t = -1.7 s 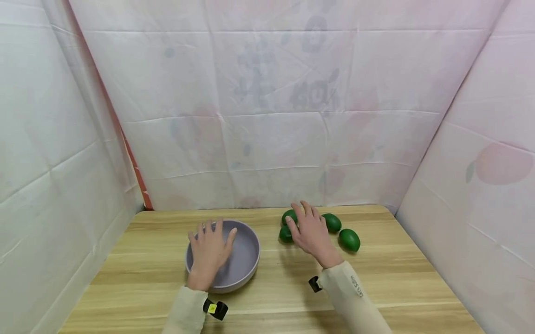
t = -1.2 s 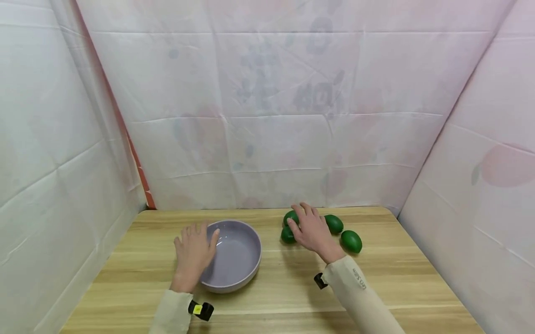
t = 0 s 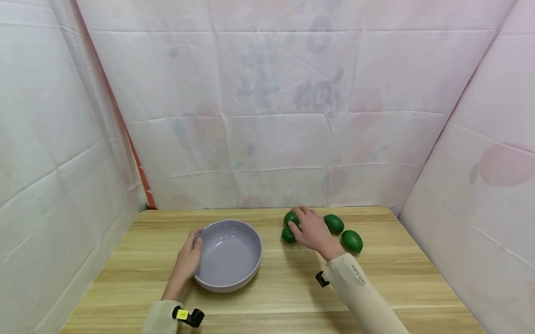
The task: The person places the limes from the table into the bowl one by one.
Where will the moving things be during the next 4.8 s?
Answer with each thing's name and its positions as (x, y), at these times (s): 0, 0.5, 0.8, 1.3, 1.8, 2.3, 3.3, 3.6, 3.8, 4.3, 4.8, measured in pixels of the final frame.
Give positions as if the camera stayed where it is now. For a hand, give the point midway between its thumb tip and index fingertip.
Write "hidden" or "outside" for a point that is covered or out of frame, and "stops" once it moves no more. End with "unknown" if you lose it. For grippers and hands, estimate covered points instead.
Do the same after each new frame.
green lime: (290, 235) (290, 235) (290, 235) (290, 235) (290, 235) (290, 235) (293, 238) (294, 237) (294, 231) (291, 222) (282, 220)
right hand: (298, 218) (298, 220) (296, 224) (295, 229) (294, 232) (295, 236) (297, 240) (298, 238) (298, 233) (296, 225) (284, 222)

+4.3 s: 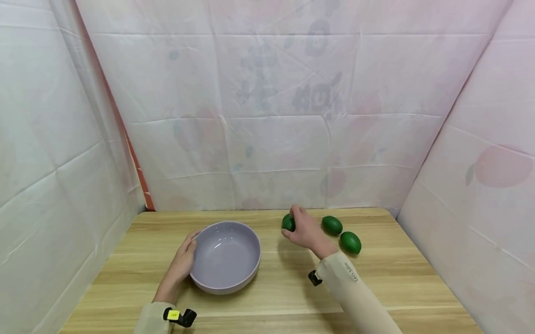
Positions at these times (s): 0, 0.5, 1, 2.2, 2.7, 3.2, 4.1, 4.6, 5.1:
green lime: (290, 224) (281, 221) (263, 227) (234, 255) (231, 266) stops
right hand: (295, 226) (283, 223) (262, 227) (233, 259) (229, 270) (229, 273) (229, 271) (227, 265) (240, 231)

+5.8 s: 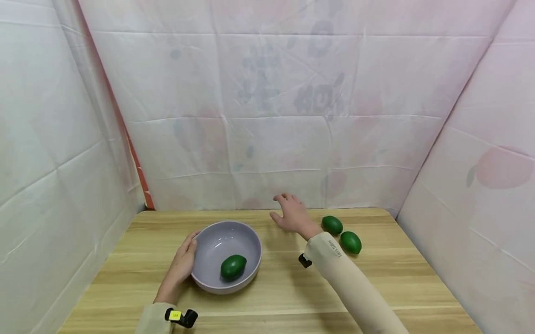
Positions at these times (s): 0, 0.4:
right hand: (280, 207) (290, 212)

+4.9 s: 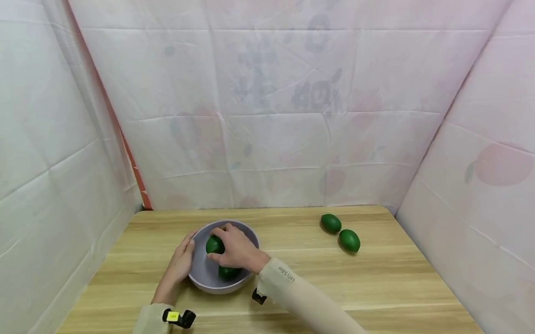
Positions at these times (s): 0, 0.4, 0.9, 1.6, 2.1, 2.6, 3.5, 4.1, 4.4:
green lime: (216, 247) (210, 257) (209, 267) (211, 272) stops
right hand: (214, 247) (207, 260) (206, 272) (211, 279) (207, 274) (207, 270) (229, 231) (256, 208) (269, 203)

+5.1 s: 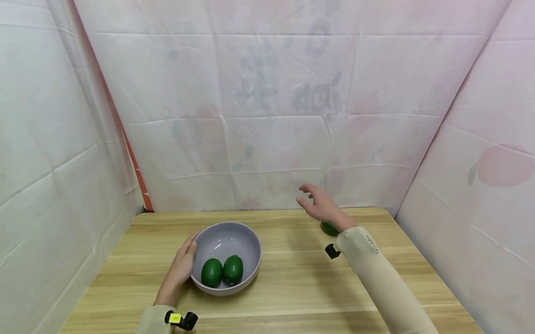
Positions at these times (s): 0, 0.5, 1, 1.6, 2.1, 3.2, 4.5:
green lime: (331, 226) (331, 226) (331, 226) (331, 226) (331, 224) (322, 217) (291, 204)
right hand: (306, 195) (323, 199) (333, 206) (334, 213) (331, 217) (325, 218) (291, 205)

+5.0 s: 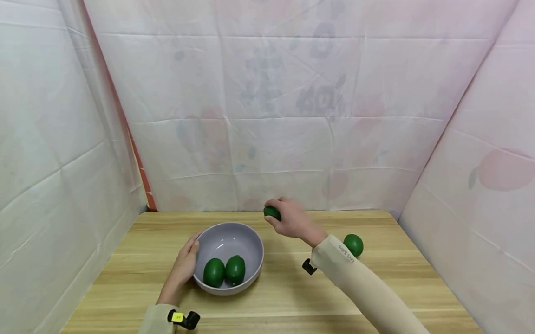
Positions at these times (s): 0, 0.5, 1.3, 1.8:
green lime: (273, 213) (260, 221) (249, 229) (245, 235)
right hand: (272, 214) (260, 223) (246, 231) (243, 237)

